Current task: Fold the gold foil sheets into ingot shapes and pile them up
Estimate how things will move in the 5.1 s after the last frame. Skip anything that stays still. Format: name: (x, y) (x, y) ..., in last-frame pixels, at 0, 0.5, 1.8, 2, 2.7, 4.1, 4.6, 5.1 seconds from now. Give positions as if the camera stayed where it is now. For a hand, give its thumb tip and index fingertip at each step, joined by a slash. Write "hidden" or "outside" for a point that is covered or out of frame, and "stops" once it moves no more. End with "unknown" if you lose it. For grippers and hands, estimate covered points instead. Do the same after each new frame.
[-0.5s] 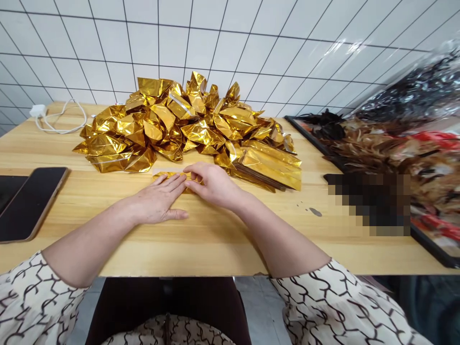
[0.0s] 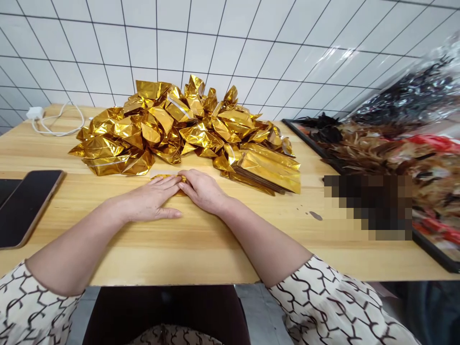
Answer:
gold foil sheet: (179, 180) (181, 186) (179, 184) (180, 183) (181, 184) (182, 188) stops
left hand: (183, 215)/(186, 183) (165, 192)/(170, 188) (162, 187)/(169, 174) (161, 187)/(169, 170) (161, 188)/(165, 189) (168, 189)/(168, 193) (166, 194)/(181, 196) (167, 194)/(181, 194)
right hand: (178, 183)/(175, 177) (196, 188)/(187, 180) (201, 188)/(191, 172) (201, 188)/(191, 173) (205, 188)/(201, 190) (188, 190)/(200, 197) stops

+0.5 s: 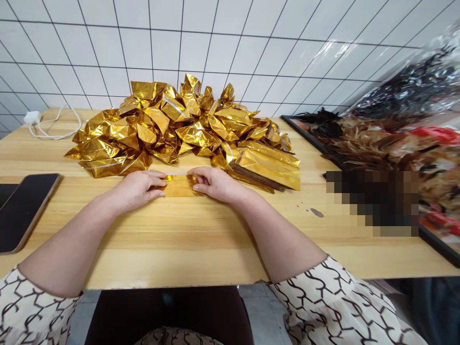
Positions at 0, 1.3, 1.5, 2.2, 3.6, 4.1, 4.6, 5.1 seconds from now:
left hand: (163, 193)/(168, 188) (160, 188)/(167, 175) (160, 188)/(166, 170) (159, 189)/(163, 190) (166, 190)/(166, 194) (164, 195)/(179, 196) (165, 195)/(180, 194) (169, 193)/(172, 198)
right hand: (195, 188)/(186, 180) (200, 187)/(189, 172) (200, 188)/(189, 173) (203, 188)/(200, 190) (187, 190)/(198, 197) (184, 191)/(199, 194) stops

